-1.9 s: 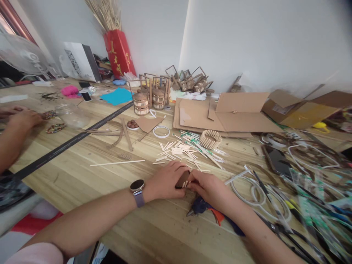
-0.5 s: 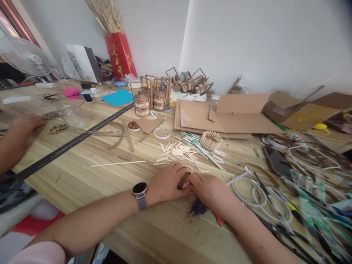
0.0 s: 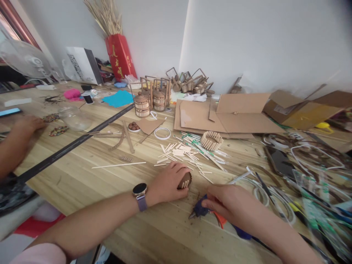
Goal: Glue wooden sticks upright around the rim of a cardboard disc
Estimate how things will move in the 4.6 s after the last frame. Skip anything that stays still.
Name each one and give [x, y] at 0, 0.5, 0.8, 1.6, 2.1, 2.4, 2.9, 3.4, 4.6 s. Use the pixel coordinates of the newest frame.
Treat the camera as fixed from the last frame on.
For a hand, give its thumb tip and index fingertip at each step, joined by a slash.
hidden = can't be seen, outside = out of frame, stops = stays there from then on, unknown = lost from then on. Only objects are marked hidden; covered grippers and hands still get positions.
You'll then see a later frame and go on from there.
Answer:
blue hot glue gun: [213, 208] [218, 207] [218, 206] [244, 187] [236, 188] [235, 194] [226, 200] [224, 201] [223, 201]
right hand: [206, 199]/[214, 208] [236, 227]/[236, 224] [231, 222]/[232, 221] [234, 191]/[235, 203] [224, 194]/[223, 196] [220, 195]/[220, 202] [213, 200]/[208, 192] [209, 202]/[204, 193] [208, 201]/[205, 192]

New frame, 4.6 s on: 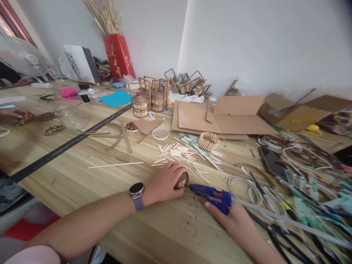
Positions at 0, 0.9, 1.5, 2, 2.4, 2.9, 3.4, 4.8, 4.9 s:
blue hot glue gun: [218, 199] [216, 213] [214, 214] [214, 214] [214, 214] [214, 214] [214, 214] [217, 201] [218, 195]
short wooden stick: [203, 178] [203, 178] [201, 178] [199, 181] [189, 186] [186, 185] stops
right hand: [204, 200]/[201, 192] [217, 200]/[226, 214] [206, 180]/[202, 179] [201, 179]/[200, 183] [190, 185]/[187, 189] [189, 184]/[184, 187] [189, 183]/[186, 187] [221, 209]/[227, 214] [222, 202]/[222, 203]

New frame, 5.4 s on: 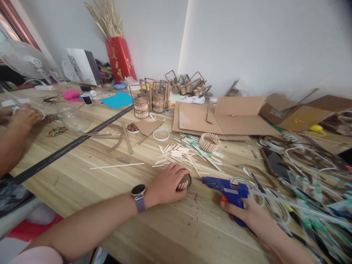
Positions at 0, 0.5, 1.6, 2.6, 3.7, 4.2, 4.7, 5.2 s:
blue hot glue gun: [232, 193] [226, 196] [222, 199] [222, 199] [215, 210] stops
short wooden stick: [204, 173] [204, 173] [204, 173] [204, 173] [202, 173] [202, 180] stops
right hand: [220, 200]/[222, 203] [214, 201]/[212, 203] [210, 202]/[209, 206] [208, 199]/[203, 191] [204, 177]/[198, 173] [209, 179]/[204, 183] [209, 182]/[205, 182] [205, 180]/[204, 183]

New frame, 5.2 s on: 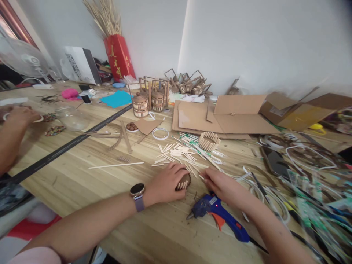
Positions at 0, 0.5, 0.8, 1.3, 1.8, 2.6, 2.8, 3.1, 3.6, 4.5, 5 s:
blue hot glue gun: [216, 208] [216, 208] [216, 208] [216, 208] [216, 208] [216, 208] [217, 208] [222, 196] [232, 190] [223, 203] [222, 203]
short wooden stick: [202, 177] [194, 186] [191, 187] [189, 185] [188, 184] [186, 183] [186, 183] [186, 183] [186, 183] hidden hidden
right hand: [205, 179]/[203, 182] [196, 186]/[195, 189] [193, 187]/[193, 190] [191, 186]/[189, 190] [190, 186]/[189, 190] [227, 215]/[240, 222] [227, 225]/[231, 224] [229, 211]/[231, 212] [221, 198]/[227, 207] [208, 205]/[203, 200] [207, 204]/[202, 200]

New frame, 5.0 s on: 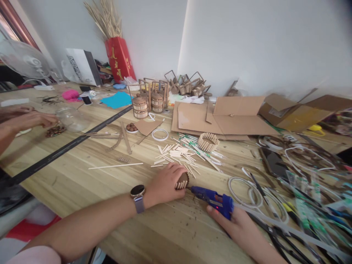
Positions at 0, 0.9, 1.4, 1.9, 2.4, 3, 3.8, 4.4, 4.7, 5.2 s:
blue hot glue gun: [220, 203] [223, 202] [212, 211] [212, 211] [212, 211] [212, 211] [212, 211] [212, 211] [212, 210] [215, 192]
short wooden stick: [196, 170] [196, 170] [196, 170] [195, 170] [193, 183] [188, 183] [188, 185] [185, 183] [183, 182] hidden
left hand: [182, 189]/[190, 173] [183, 189]/[190, 174] [184, 189]/[190, 174] [184, 191]/[189, 173] [183, 190]/[189, 173] [183, 190]/[190, 175] [183, 190]/[190, 173] [183, 192]/[186, 165] [181, 188]/[184, 161] [180, 187]/[184, 161]
right hand: [206, 205]/[201, 201] [212, 203]/[218, 223] [212, 185]/[217, 194] [202, 174]/[196, 173] [200, 184]/[196, 185] [191, 186]/[189, 189] [191, 184]/[188, 189] [221, 213]/[232, 217] [221, 225]/[221, 223] [220, 201]/[216, 197]

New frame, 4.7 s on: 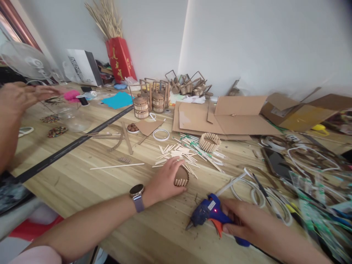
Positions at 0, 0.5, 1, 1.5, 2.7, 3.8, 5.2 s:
blue hot glue gun: [215, 211] [218, 193] [224, 192] [221, 193] [218, 194] [222, 202] [218, 206]
short wooden stick: [194, 175] [194, 175] [194, 175] [194, 175] [194, 175] [194, 175] [190, 183]
right hand: [224, 226]/[223, 224] [222, 203]/[218, 198] [214, 197]/[213, 200] [210, 195]/[206, 196] [207, 197]/[201, 192] [220, 183]/[227, 192] [193, 184]/[188, 187]

